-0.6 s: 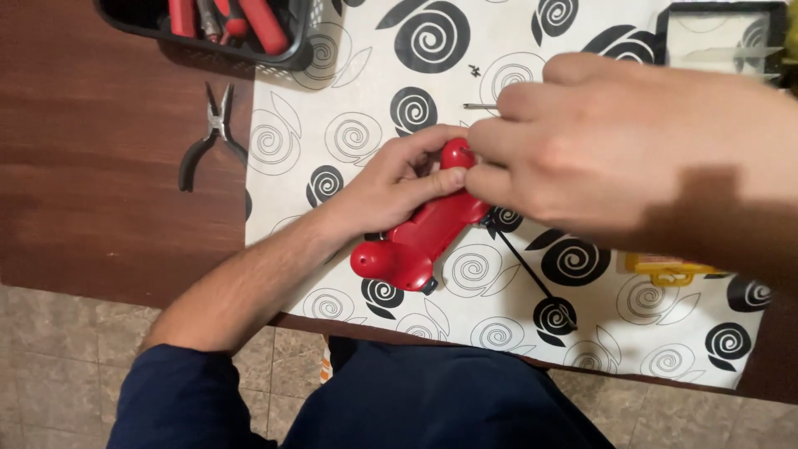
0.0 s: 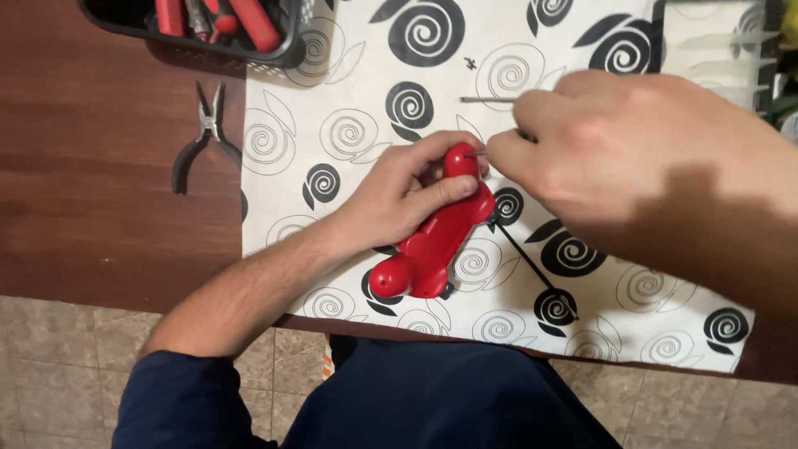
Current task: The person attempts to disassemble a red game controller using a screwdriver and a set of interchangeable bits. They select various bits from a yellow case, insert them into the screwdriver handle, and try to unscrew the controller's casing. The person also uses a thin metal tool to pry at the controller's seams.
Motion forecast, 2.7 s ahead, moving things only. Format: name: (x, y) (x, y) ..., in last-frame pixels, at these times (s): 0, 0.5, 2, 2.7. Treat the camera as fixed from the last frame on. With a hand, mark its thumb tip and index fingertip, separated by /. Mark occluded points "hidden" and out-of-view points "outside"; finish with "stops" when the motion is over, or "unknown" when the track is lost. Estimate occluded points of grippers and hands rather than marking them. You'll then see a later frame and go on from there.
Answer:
long thin screwdriver with dark handle: (480, 153) hidden hidden (490, 202)
left hand: (472, 183)/(483, 150) (475, 184)/(485, 145) (454, 205)/(464, 148) (455, 206)/(466, 149)
right hand: (566, 150)/(556, 173) (530, 156)/(530, 150) unknown

